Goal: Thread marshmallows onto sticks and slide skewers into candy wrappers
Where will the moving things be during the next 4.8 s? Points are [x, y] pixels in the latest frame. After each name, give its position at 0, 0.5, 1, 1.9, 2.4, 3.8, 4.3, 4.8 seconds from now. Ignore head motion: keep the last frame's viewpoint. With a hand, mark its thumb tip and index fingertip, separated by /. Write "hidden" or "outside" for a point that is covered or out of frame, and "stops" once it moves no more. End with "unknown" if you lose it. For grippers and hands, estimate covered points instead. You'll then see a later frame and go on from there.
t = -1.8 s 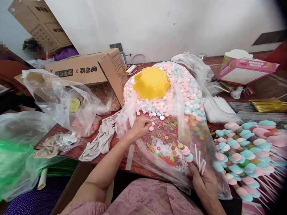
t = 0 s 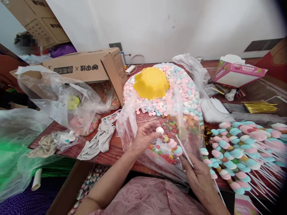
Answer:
bunch of white sticks: [187, 156] [184, 159] [183, 161] [174, 157] [171, 158] [209, 158] hidden hidden
pink and blue marshmallow skewer: [174, 146] [172, 148] [169, 148] [162, 147] [158, 143] [194, 137] hidden hidden
white marshmallow: [160, 131] [157, 135] [158, 136] [153, 135] [151, 134] [184, 126] hidden hidden
left hand: [163, 134]/[159, 125] [160, 139]/[156, 131] [159, 140]/[159, 136] [157, 135]/[159, 138] [148, 123]/[153, 136] [162, 129]/[163, 125] [151, 142]/[151, 139] [151, 129]/[153, 130]
right hand: [182, 159]/[178, 158] [181, 163]/[177, 164] [180, 165]/[173, 159] [170, 159]/[164, 157] [164, 157]/[163, 165] [221, 165]/[208, 157] unknown

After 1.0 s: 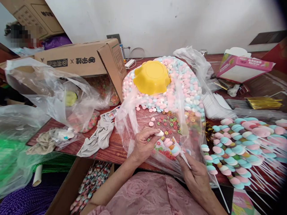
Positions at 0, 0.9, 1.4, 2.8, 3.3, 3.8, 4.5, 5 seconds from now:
bunch of white sticks: [184, 158] [175, 154] [172, 155] [212, 156] hidden hidden [196, 154] hidden
pink and blue marshmallow skewer: [170, 145] [163, 144] [159, 140] [197, 134] hidden hidden hidden hidden
white marshmallow: [160, 133] [154, 131] [152, 131] [188, 123] hidden hidden hidden hidden
pink marshmallow: hidden [152, 122] [152, 122] [152, 122] [152, 122] [152, 122] [155, 119] [158, 120]
left hand: [160, 137]/[161, 133] [159, 132]/[161, 134] [149, 120]/[154, 133] [164, 126]/[165, 121] [152, 139]/[152, 136] [152, 126]/[154, 127] [154, 121]/[155, 123] [156, 122]/[158, 123]
right hand: [181, 162]/[174, 155] [171, 156]/[165, 153] [165, 154]/[164, 161] [224, 162]/[210, 154] unknown

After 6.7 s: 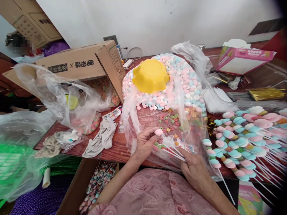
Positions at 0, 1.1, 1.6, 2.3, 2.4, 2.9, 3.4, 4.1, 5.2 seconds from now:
bunch of white sticks: [176, 154] [177, 155] [185, 150] [195, 151] [194, 150] [181, 155] [177, 155] [186, 149] [190, 152]
pink marshmallow skewer: [174, 149] [170, 147] [177, 145] [185, 144] [184, 145] [176, 145] [170, 145] [177, 143] [180, 143]
pink marshmallow: [158, 132] [165, 138] [179, 144] [188, 144] [188, 145] [178, 145] [170, 146] [178, 143] [182, 144]
pink marshmallow: hidden hidden hidden hidden hidden hidden hidden [138, 107] [147, 106]
left hand: [161, 136]/[160, 129] [166, 145]/[169, 139] [179, 150]/[183, 150] [162, 118]/[165, 119] [163, 119]/[166, 118] [169, 137]/[164, 133] [166, 140]/[163, 136] [173, 138]/[173, 132] [146, 109]/[145, 112]
right hand: [185, 161]/[172, 150] [173, 157]/[164, 153] [178, 153]/[173, 154] [187, 152]/[185, 159] [187, 153]/[184, 159] [191, 161]/[178, 151] [178, 156]/[168, 152] [181, 153]/[175, 148] [184, 153]/[178, 149]

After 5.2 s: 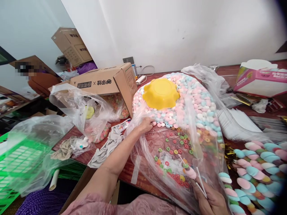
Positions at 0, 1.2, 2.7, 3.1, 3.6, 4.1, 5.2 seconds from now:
bunch of white sticks: [201, 185] [189, 191] [186, 183] [180, 188] [183, 191] [216, 187] [188, 194]
pink marshmallow skewer: [189, 171] [183, 175] [177, 168] [177, 173] [177, 173] [200, 170] [183, 174]
pink marshmallow: [191, 173] [183, 176] [178, 169] [178, 173] [178, 175] [203, 177] [187, 180]
pink marshmallow: [153, 123] [165, 155] [166, 156] [165, 160] [175, 167] [198, 167] [179, 170]
left hand: [153, 124]/[152, 128] [166, 157]/[163, 148] [166, 159]/[167, 153] [167, 159]/[170, 157] [172, 168]/[176, 160] [175, 153]/[176, 151] [175, 169]/[174, 165]
right hand: [194, 186]/[186, 178] [199, 200]/[183, 181] [186, 187]/[173, 175] [194, 197]/[177, 177] [190, 195]/[175, 179] [204, 188]/[198, 185] [202, 205]/[185, 184]

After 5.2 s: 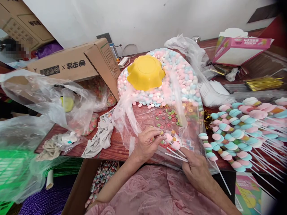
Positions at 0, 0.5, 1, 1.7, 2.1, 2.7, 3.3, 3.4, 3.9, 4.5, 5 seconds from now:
bunch of white sticks: [177, 155] [180, 154] [186, 153] [191, 150] [191, 149] [191, 149] [179, 153] [178, 153] [179, 158] [177, 154] [167, 155]
pink marshmallow skewer: [172, 142] [169, 142] [175, 140] [180, 139] [180, 139] [180, 138] [174, 140] [173, 140] [167, 140] [168, 135] [163, 139]
pink marshmallow: [176, 145] [173, 145] [179, 144] [183, 143] [183, 143] [183, 143] [178, 144] [176, 144] [171, 146] [174, 142] [168, 145]
pink marshmallow: [168, 138] [167, 138] [173, 139] [177, 137] [178, 137] [178, 136] [171, 138] [169, 138] [166, 138] [167, 135] [161, 139]
pink marshmallow: hidden hidden [138, 105] [139, 105] [140, 104] [152, 120] [160, 130] [160, 130] [159, 129] [162, 128] [157, 134]
left hand: [165, 139]/[164, 135] [165, 138]/[165, 138] [161, 137]/[164, 132] [146, 113]/[146, 115] [141, 106]/[142, 108] [154, 120]/[154, 117] [163, 133]/[161, 127] [162, 133]/[160, 127] [159, 133]/[161, 129] [157, 132]/[154, 120] [155, 125]/[158, 134]
right hand: [188, 160]/[174, 149] [181, 157]/[168, 148] [186, 154]/[177, 150] [185, 151]/[180, 150] [184, 150]/[180, 149] [186, 151]/[181, 150] [190, 158]/[177, 149] [189, 158]/[176, 150] [177, 156]/[166, 150] [181, 156]/[169, 145] [176, 157]/[165, 151]

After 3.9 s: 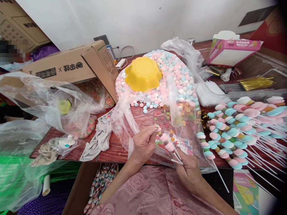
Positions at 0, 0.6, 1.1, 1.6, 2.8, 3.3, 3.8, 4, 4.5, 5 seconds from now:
bunch of white sticks: [178, 158] [176, 154] [166, 156] [167, 157] hidden [187, 143] [190, 145] [189, 147] [178, 144] [179, 144]
pink marshmallow: [170, 146] [173, 142] [167, 145] [165, 142] hidden hidden hidden hidden hidden hidden
blue marshmallow: hidden hidden hidden hidden hidden hidden [143, 105] [143, 105] [147, 128] [152, 133]
left hand: [158, 134]/[160, 130] [156, 133]/[153, 120] [154, 125]/[157, 135] [160, 117]/[162, 128] [154, 134]/[155, 135] [145, 113]/[147, 113] [143, 107]/[145, 106] [144, 109]/[146, 106] [152, 132]/[147, 126] [156, 139]/[151, 132]
right hand: [176, 156]/[165, 151] [180, 156]/[168, 145] [176, 158]/[164, 151] [178, 160]/[172, 160] unknown

